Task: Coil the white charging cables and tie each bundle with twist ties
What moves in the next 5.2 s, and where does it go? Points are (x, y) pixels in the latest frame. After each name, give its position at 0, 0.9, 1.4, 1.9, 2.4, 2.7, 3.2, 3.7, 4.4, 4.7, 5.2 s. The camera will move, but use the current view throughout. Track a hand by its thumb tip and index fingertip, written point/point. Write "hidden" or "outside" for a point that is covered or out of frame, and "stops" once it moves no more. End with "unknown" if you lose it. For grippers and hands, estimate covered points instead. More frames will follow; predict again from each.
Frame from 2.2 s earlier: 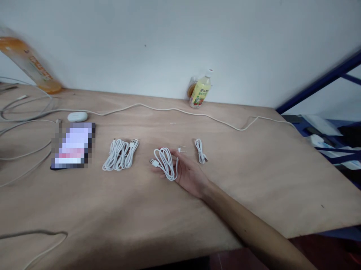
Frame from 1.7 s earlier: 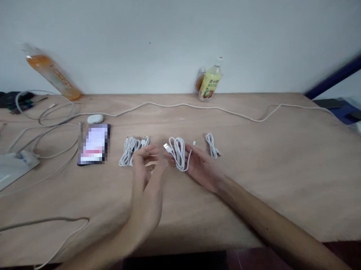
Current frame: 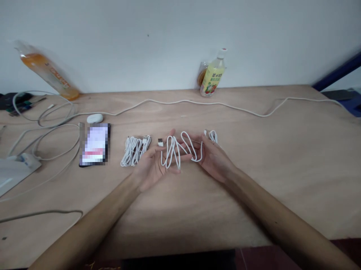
left hand: (170, 148)/(175, 131) (160, 137)/(168, 130) (161, 137)/(172, 134) (158, 136)/(170, 131) (160, 138)/(174, 135) (160, 138)/(169, 131) (168, 144)/(172, 133) stops
right hand: (196, 131)/(183, 137) (192, 136)/(187, 134) (197, 132)/(191, 130) (202, 134)/(194, 133) (204, 134)/(195, 130) (204, 133)/(194, 129) (196, 142)/(189, 136) (196, 142)/(191, 133) (195, 146)/(188, 141) (197, 144)/(191, 144) (193, 148)/(188, 144)

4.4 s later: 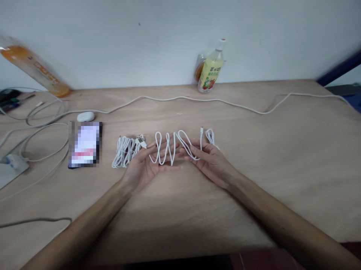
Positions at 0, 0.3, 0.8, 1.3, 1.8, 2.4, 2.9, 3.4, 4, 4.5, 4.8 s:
left hand: (159, 144)/(169, 133) (159, 143)/(170, 133) (158, 144)/(168, 133) (158, 144)/(165, 131) (158, 145)/(165, 131) (157, 145)/(163, 131) (155, 144)/(162, 132) (154, 141)/(162, 130) (154, 141)/(163, 130) (151, 142)/(160, 130) (153, 143)/(159, 130)
right hand: (188, 147)/(182, 141) (190, 145)/(185, 144) (187, 149)/(181, 144) (194, 140)/(187, 144) (195, 141)/(189, 145) (197, 139)/(191, 141) (197, 137)/(191, 141) (197, 138)/(192, 141) (196, 139)/(190, 142) (195, 140)/(191, 143) (189, 141)/(185, 144)

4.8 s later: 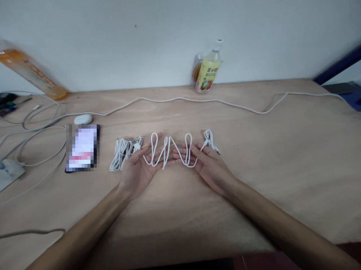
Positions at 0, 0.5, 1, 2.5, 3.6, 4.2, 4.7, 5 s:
left hand: (151, 145)/(157, 132) (148, 144)/(158, 132) (150, 145)/(158, 132) (153, 148)/(162, 133) (155, 147)/(165, 138) (155, 146)/(163, 143) (159, 147)/(164, 148) (160, 147)/(168, 140)
right hand: (188, 143)/(183, 146) (187, 147)/(185, 146) (187, 147)/(186, 147) (189, 145)/(188, 145) (189, 143)/(184, 144) (190, 142)/(183, 142) (197, 136)/(182, 145) (191, 142)/(181, 145)

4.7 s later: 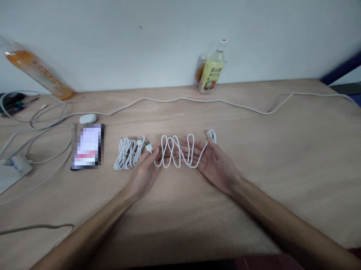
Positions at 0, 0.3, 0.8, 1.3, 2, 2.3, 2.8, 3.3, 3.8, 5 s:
white USB charging cable: (177, 151) (177, 152) (176, 153) (178, 156) (177, 162) (176, 164) (171, 159) (185, 167) (178, 152) (179, 161)
left hand: (162, 146)/(168, 147) (163, 146)/(172, 139) (165, 145)/(178, 144) (170, 156)/(182, 147) (174, 163)/(189, 152) (191, 183)/(189, 183) (184, 169)/(177, 173) (191, 184)/(186, 188) (181, 172)/(182, 142) (179, 156)/(179, 154)
right hand: (201, 135)/(185, 144) (195, 142)/(185, 144) (187, 151)/(179, 146) (190, 151)/(181, 150) (183, 162)/(179, 152) (181, 166)/(176, 157) (184, 165)/(178, 151) (180, 171)/(175, 154) (181, 165)/(176, 150) (185, 154)/(190, 154)

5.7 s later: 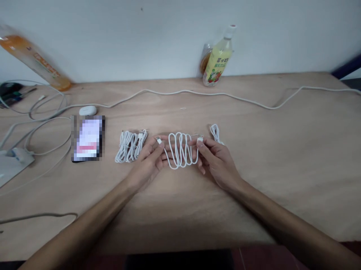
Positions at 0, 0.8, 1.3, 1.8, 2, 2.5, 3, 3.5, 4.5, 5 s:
left hand: (169, 142)/(169, 140) (176, 148)/(168, 140) (169, 146)/(176, 143) (167, 148)/(174, 145) (167, 148)/(174, 144) (166, 147)/(173, 144) (166, 147)/(172, 144) (165, 146)/(172, 144) (166, 146)/(173, 145) (166, 142)/(172, 143)
right hand: (194, 140)/(189, 149) (202, 135)/(196, 147) (201, 136)/(194, 147) (205, 136)/(202, 151) (205, 135)/(201, 150) (205, 135)/(202, 149) (204, 135)/(201, 150) (204, 135)/(201, 150) (199, 136)/(194, 143) (195, 141)/(186, 140)

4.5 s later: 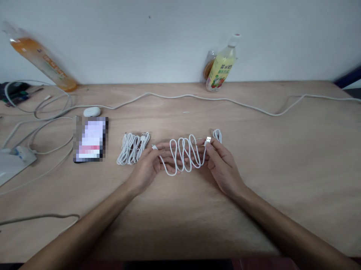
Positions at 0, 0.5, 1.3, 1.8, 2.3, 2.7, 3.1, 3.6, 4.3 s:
white USB charging cable: (183, 154) (181, 155) (175, 164) (178, 165) (184, 181) (186, 180) (198, 174) (195, 177) (190, 182)
left hand: (168, 149)/(176, 148) (169, 145)/(175, 146) (184, 154)/(186, 147) (192, 177)/(194, 155) (189, 191)/(192, 150) (193, 185)/(199, 158) (192, 179)/(194, 177) (193, 177)/(192, 192) (199, 181)/(191, 190)
right hand: (203, 140)/(196, 147) (198, 145)/(189, 143) (182, 172)/(178, 173) (181, 176)/(180, 156) (178, 188)/(176, 176) (193, 168)/(195, 184) (198, 160)/(203, 182) (193, 167)/(200, 187) (191, 167)/(199, 186)

